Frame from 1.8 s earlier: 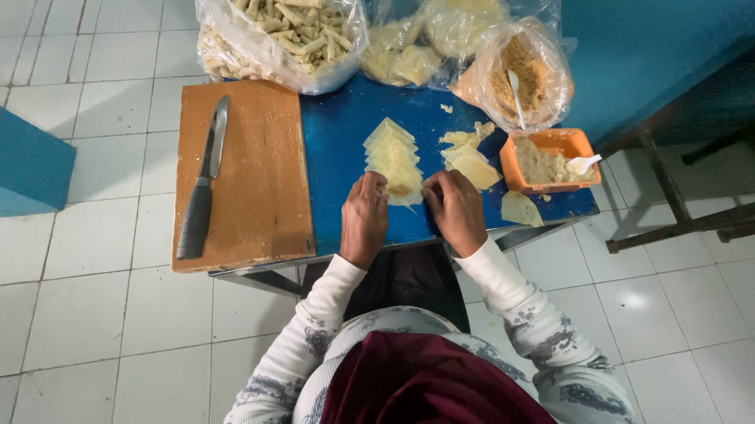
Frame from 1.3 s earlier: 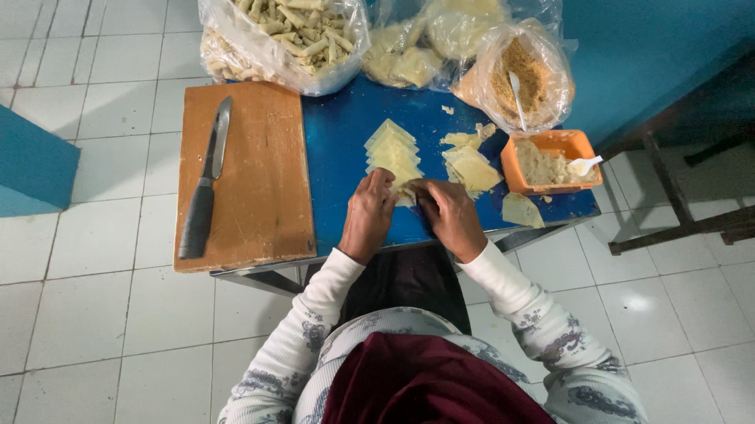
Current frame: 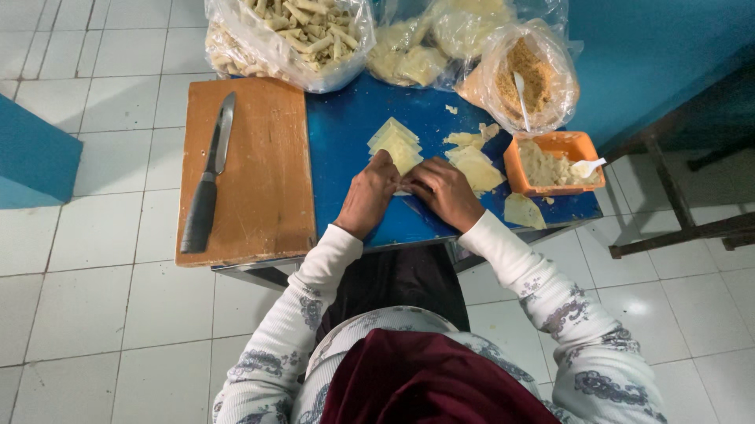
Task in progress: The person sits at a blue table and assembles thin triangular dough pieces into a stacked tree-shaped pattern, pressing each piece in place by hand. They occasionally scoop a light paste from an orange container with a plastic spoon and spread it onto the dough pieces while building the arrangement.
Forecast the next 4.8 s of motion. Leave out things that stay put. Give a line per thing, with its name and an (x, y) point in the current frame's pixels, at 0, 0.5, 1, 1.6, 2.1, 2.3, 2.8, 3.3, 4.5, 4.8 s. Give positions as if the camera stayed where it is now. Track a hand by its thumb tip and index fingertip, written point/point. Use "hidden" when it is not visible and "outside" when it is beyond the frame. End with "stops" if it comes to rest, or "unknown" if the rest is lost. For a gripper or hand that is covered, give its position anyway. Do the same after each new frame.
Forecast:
white plastic spoon: (521, 98) (521, 98) (521, 98) (521, 98) (521, 98) (521, 98) (539, 91) (531, 91) (418, 178) (421, 181)
thin yellow dough wrapper: (402, 184) (400, 183) (399, 163) (393, 136) hidden hidden hidden hidden hidden hidden
left hand: (403, 181)/(397, 177) (390, 175)/(389, 171) (404, 210)/(402, 183) (410, 208)/(406, 183) (412, 210)/(415, 186) (412, 213)/(415, 189) (409, 209)/(412, 189) (408, 209)/(410, 188) (382, 184)/(374, 179) (383, 179)/(378, 179)
right hand: (406, 186)/(407, 178) (415, 192)/(407, 176) (414, 169)/(397, 148) (392, 154)/(377, 120) outside (525, 57)/(530, 49) (545, 113)/(547, 103) (542, 106)/(544, 93) (455, 189)/(440, 177) (461, 196)/(447, 183)

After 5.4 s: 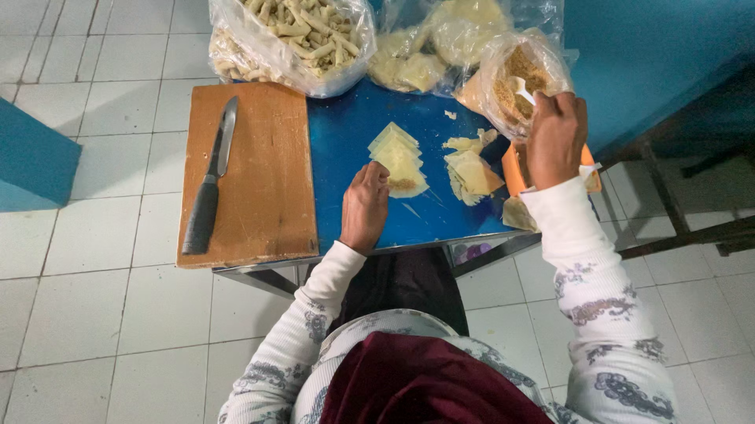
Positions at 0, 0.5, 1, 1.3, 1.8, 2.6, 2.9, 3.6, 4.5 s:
thin yellow dough wrapper: (403, 183) (404, 182) (403, 184) (403, 183) (402, 183) (402, 180) (401, 179) (400, 178) (397, 161)
left hand: (385, 183)/(383, 172) (386, 187)/(386, 171) (387, 184)/(391, 168) (390, 178)/(396, 164) (406, 200)/(399, 176) (396, 170)/(399, 167) (399, 176)/(398, 168) (400, 164)/(400, 162) (396, 197)/(399, 183)
right hand: (538, 109)/(535, 95) (428, 192)/(435, 183) (426, 188)/(422, 178) (423, 194)/(421, 176) (420, 185)/(418, 172) (405, 181)/(407, 176) (402, 180)/(404, 171) (402, 177)/(402, 167) (418, 162)/(393, 135)

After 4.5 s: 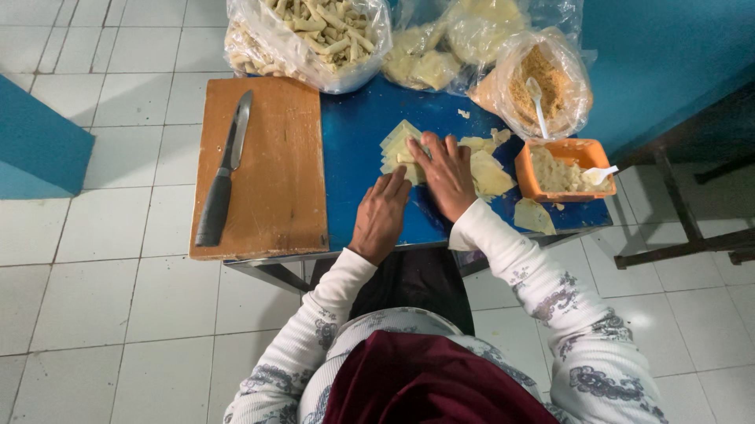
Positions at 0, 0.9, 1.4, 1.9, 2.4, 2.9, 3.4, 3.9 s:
white plastic spoon: (538, 104) (538, 104) (537, 104) (536, 105) (547, 112) (551, 105) (426, 170) (430, 172)
thin yellow dough wrapper: (408, 159) (426, 133) hidden hidden hidden hidden hidden hidden
left hand: (406, 195)/(409, 181) (424, 200)/(421, 173) (422, 202)/(420, 176) (417, 203)/(416, 178) (416, 202)/(416, 179) (411, 198)/(411, 178) (393, 177)/(379, 164) (390, 171)/(385, 167)
right hand: (428, 160)/(405, 133) (417, 126)/(410, 98) (491, 15)/(474, 25) (529, 127)/(545, 113) (562, 121)/(560, 113) (567, 120)/(563, 109) (450, 178)/(444, 171) (462, 177)/(450, 172)

